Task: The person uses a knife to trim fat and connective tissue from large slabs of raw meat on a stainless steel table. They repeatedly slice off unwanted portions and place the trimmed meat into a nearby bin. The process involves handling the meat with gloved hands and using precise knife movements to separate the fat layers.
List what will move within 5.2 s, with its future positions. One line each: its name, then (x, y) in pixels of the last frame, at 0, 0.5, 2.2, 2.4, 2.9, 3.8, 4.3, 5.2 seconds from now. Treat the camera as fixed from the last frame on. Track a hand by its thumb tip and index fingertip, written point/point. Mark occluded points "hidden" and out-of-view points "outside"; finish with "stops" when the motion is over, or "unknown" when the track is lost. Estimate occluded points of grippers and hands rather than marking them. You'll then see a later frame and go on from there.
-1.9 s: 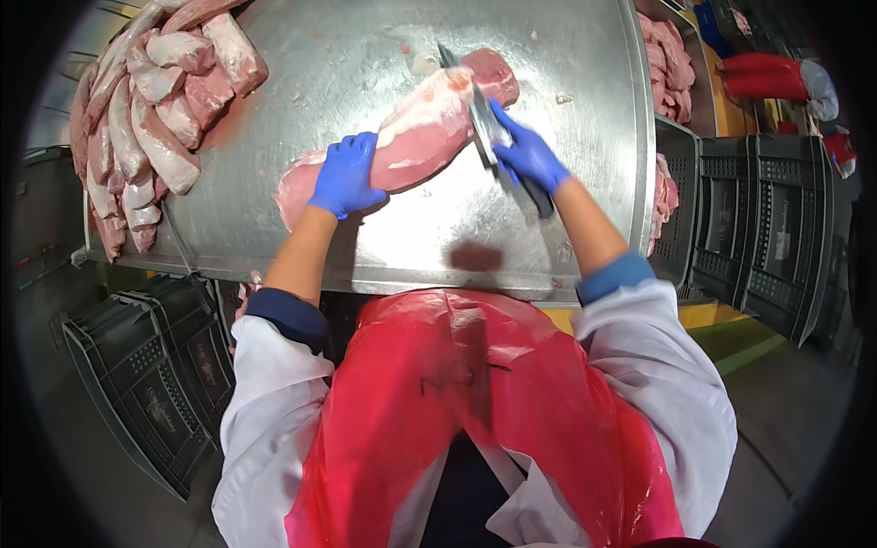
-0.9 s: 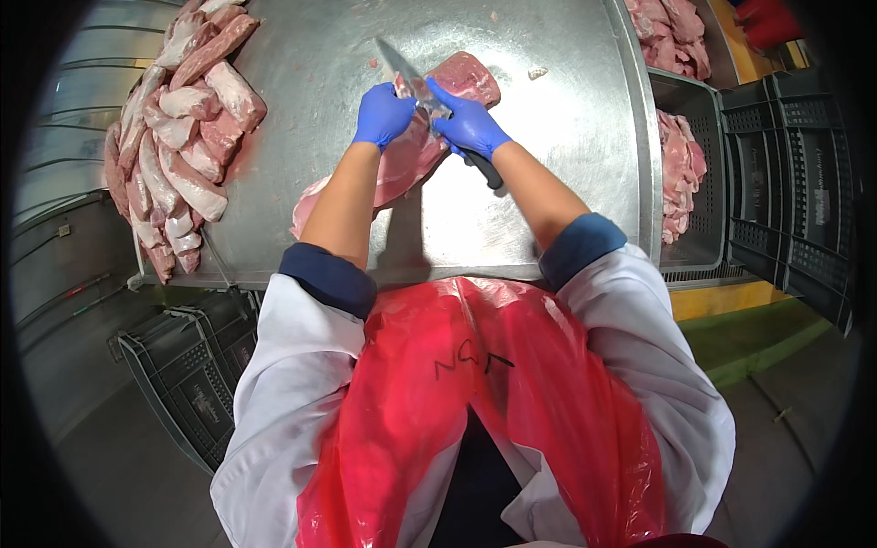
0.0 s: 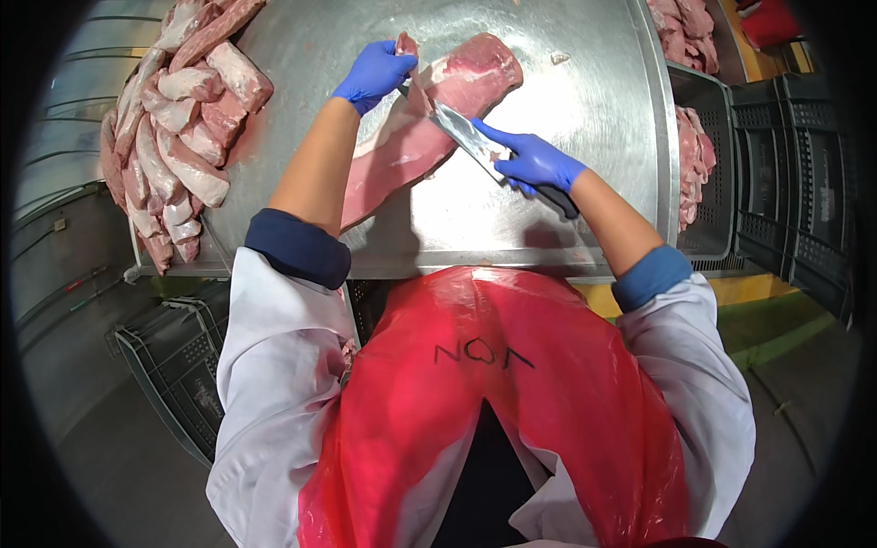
black-handled knife: (486, 153) (433, 127) (310, 194) (354, 232) (394, 250) (497, 142) (512, 96) (453, 120)
pork loin: (422, 133) (409, 137) (446, 120) (446, 120) (446, 120) (431, 140) (448, 132) (423, 149)
long strip of fat: (411, 71) (404, 71) (192, 223) hidden hidden hidden hidden hidden
strip of fat: hidden hidden hidden hidden hidden hidden (409, 74) (399, 88)
left hand: (415, 59)/(414, 66) (410, 50)/(410, 54) (67, 169)/(69, 162) unknown
right hand: (500, 164)/(475, 124) (446, 136)/(425, 100) (325, 205)/(305, 176) (355, 234)/(329, 202) (373, 226)/(347, 202) (501, 154)/(490, 112) (507, 109)/(518, 65) (462, 128)/(434, 97)

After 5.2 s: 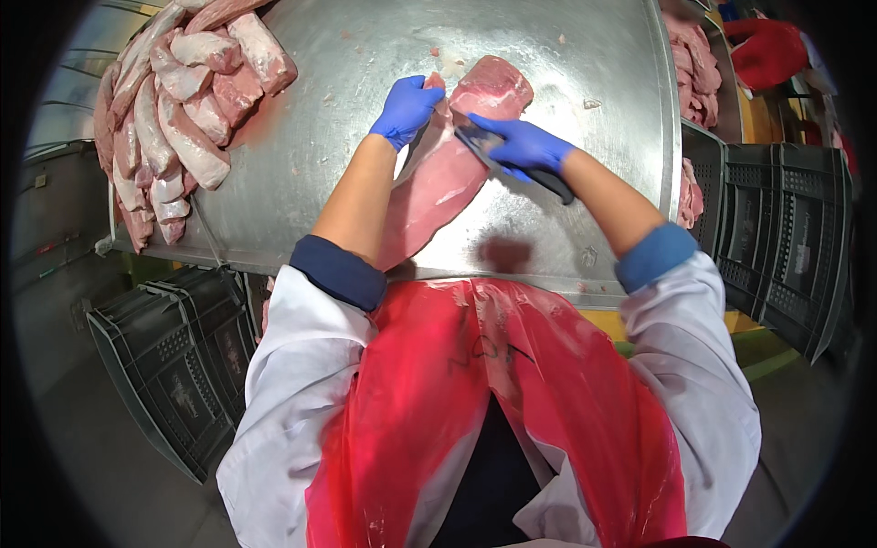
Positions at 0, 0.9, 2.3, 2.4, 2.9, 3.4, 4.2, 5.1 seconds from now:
black-handled knife: (488, 147) (449, 240) (483, 100) (490, 102) (433, 127) (440, 206) (603, 243) (601, 204)
pork loin: (443, 167) (412, 183) (419, 171) (430, 164) (422, 172) (465, 120) (465, 120) (734, 27)
half piece of pork loin: hidden hidden hidden hidden hidden (375, 229) outside hidden
strip of fat: (436, 104) (344, 132) hidden hidden hidden hidden hidden hidden
left hand: (438, 91)/(439, 96) (335, 80)/(347, 75) (374, 201)/(349, 169) (405, 158)/(387, 138) (404, 217)/(389, 188) (395, 233)/(400, 223) (559, 4)/outside (689, 67)/(665, 25)
right hand: (497, 158)/(472, 121) (452, 239)/(433, 200) (481, 113)/(484, 70) (487, 114)/(494, 73) (447, 148)/(436, 105) (477, 240)/(453, 200) (604, 274)/(619, 235) (601, 233)/(612, 192)

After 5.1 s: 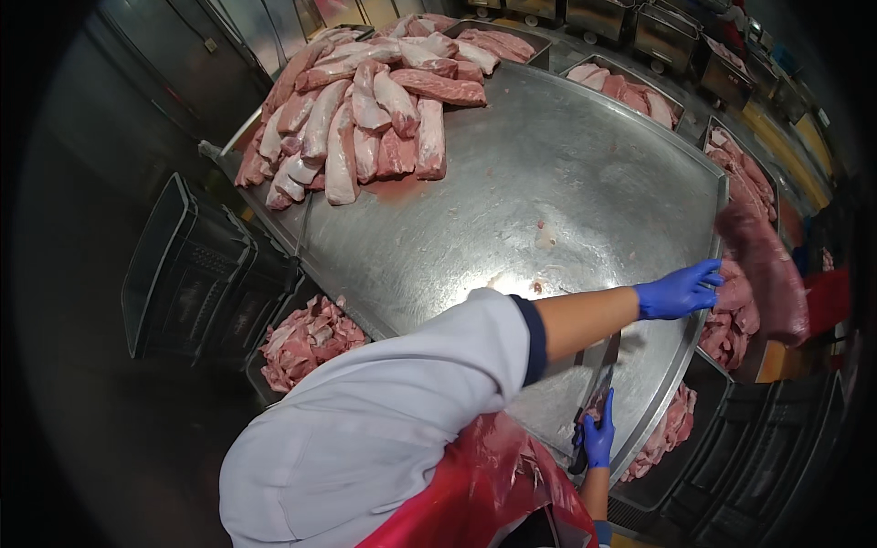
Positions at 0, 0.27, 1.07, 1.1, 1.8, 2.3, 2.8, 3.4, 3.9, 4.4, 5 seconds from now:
black-handled knife: (598, 397) (577, 373) (596, 384) (598, 383) (615, 391) (605, 370) (611, 249) (583, 284) (519, 421) (574, 452) (609, 452)
pork loin: (767, 271) (751, 263) hidden hidden hidden hidden hidden hidden hidden hidden hidden
pork loin with white fat cap: (340, 153) (340, 153) (369, 180) (377, 188) (535, 289) (537, 265) (563, 276) (559, 278) (554, 277) (552, 311) (517, 306)
left hand: (703, 299)/(707, 264) (485, 203)/(467, 183) (378, 185)/(384, 184) (389, 190)/(397, 191) (555, 285)/(563, 238) (569, 211)/(562, 196) (586, 245)/(597, 219) (586, 243)/(595, 217) (570, 282)/(578, 237) (578, 302)/(565, 254) (533, 263)/(533, 252)
right hand: (586, 420)/(611, 391) (566, 390)/(592, 366) (585, 395)/(605, 380) (584, 396)/(605, 380) (607, 387)/(620, 384) (594, 375)/(608, 368) (605, 255)/(627, 239) (582, 287)/(598, 268) (508, 449)/(532, 420) (558, 467)/(589, 450) (594, 464)/(625, 447)

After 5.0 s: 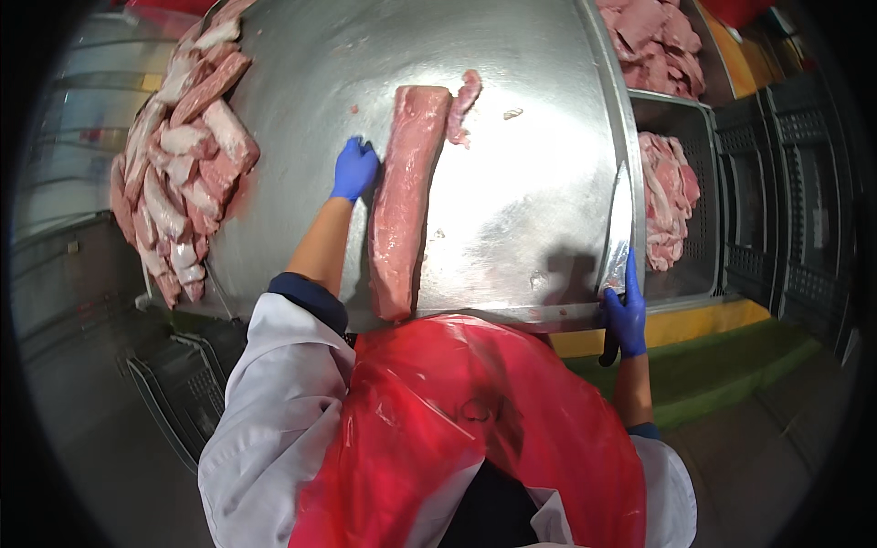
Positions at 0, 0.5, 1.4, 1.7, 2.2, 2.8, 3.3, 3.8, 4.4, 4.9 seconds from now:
black-handled knife: (615, 267) (632, 212) (532, 166) (642, 235) (630, 255) (566, 187) (537, 218) (516, 197) (466, 209) (515, 156)
pork loin with white fat cap: (406, 196) (406, 196) (413, 184) (456, 170) (458, 143) (456, 141) (473, 149) (478, 147) (468, 147) (468, 134)
small meat scrap: (463, 107) (478, 193) hidden hidden hidden hidden hidden hidden hidden hidden
wide strip of fat: hidden hidden hidden hidden hidden hidden (534, 127) (517, 120) (473, 118) hidden
left hand: (379, 148)/(376, 136) (457, 220)/(466, 209) (391, 213)/(387, 197) (456, 239)/(457, 232) (553, 155)/(557, 144) (549, 150)/(546, 143) (554, 120)/(549, 116) (559, 98)/(552, 97) (550, 55)/(539, 49) (349, 124)/(343, 103)
right hand: (608, 291)/(630, 251) (618, 217)/(637, 174) (528, 181)/(539, 131) (627, 254)/(653, 218) (617, 277)/(650, 243) (560, 211)/(583, 170) (533, 222)/(546, 176) (511, 209)/(524, 166) (467, 211)/(478, 167) (508, 166)/(527, 123)

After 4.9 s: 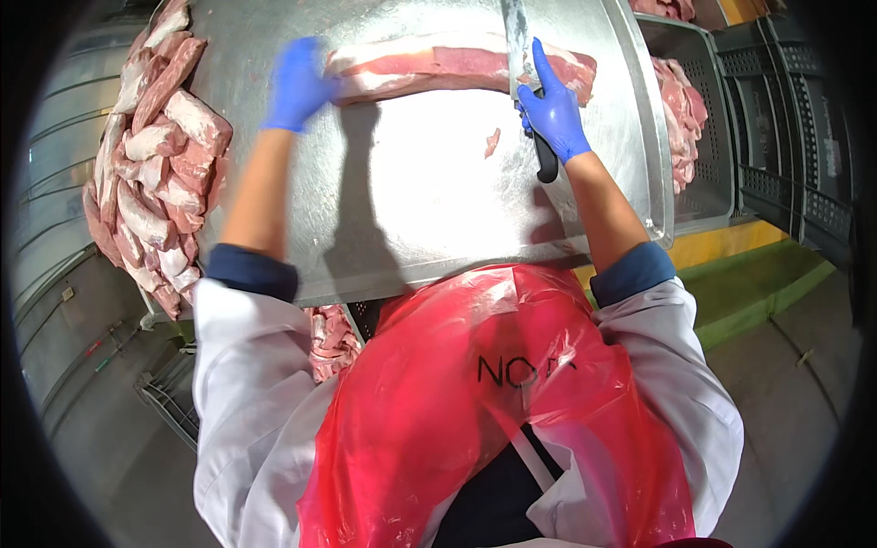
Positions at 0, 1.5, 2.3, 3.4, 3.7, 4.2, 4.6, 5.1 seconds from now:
black-handled knife: (522, 79) (387, 111) (555, 81) (573, 189) (621, 125) (533, 81) (545, 105) (525, 110)
pork loin with white fat cap: (459, 67) (436, 85) (451, 72) (456, 139) (481, 126) (460, 136) (453, 138) (449, 142)
wide strip of fat: hidden (432, 52) (717, 94) hidden hidden hidden hidden hidden
left hand: (327, 72)/(317, 51) (485, 50)/(443, 29) (459, 34)/outside (429, 173)/(411, 147) (505, 58)/(486, 49) (490, 54)/(485, 55) (488, 42)/(480, 42) (491, 34)/(484, 36)
right hand: (517, 90)/(530, 44) (393, 137)/(397, 98) (541, 96)/(565, 61) (579, 191)/(575, 137) (619, 144)/(630, 95) (539, 89)/(525, 49) (547, 107)/(521, 67) (541, 125)/(512, 79)

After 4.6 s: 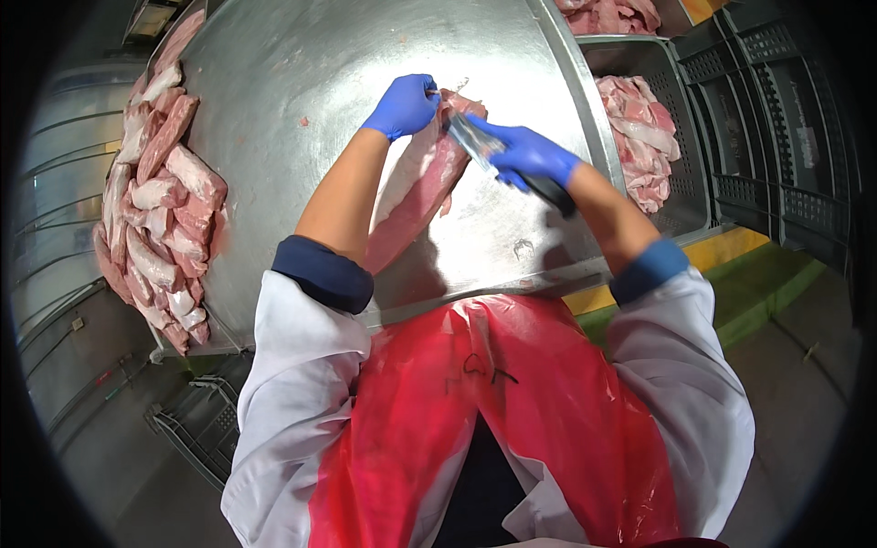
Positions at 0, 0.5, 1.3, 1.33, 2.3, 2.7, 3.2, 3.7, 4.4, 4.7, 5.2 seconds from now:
black-handled knife: (491, 153) (473, 161) (429, 181) (427, 182) (391, 191) (388, 212) (399, 268) (364, 267) (344, 261) (377, 200) (441, 99)
pork loin with white fat cap: (415, 192) (410, 197) (396, 204) (393, 206) (402, 188) stops
thin strip of fat: (437, 107) (425, 119) (401, 126) (397, 128) (353, 200) (351, 191) (298, 223) (256, 266) (248, 315) (746, 144) hidden
left hand: (436, 97)/(431, 98) (435, 92)/(431, 94) (408, 85)/(405, 91) (406, 84)/(403, 90) (347, 208)/(343, 185) (347, 189)/(348, 176) (291, 195)/(289, 192) (241, 240)/(243, 236) (277, 228)/(272, 177) (678, 112)/(685, 12) (394, 242)/(363, 219)
right hand: (491, 157)/(467, 119) (489, 174)/(459, 132) (448, 199)/(425, 156) (439, 196)/(418, 152) (399, 204)/(387, 164) (399, 223)/(384, 188) (404, 272)/(382, 235) (375, 277)/(354, 244) (352, 272)/(331, 241) (435, 200)/(430, 157) (448, 114)/(450, 69)

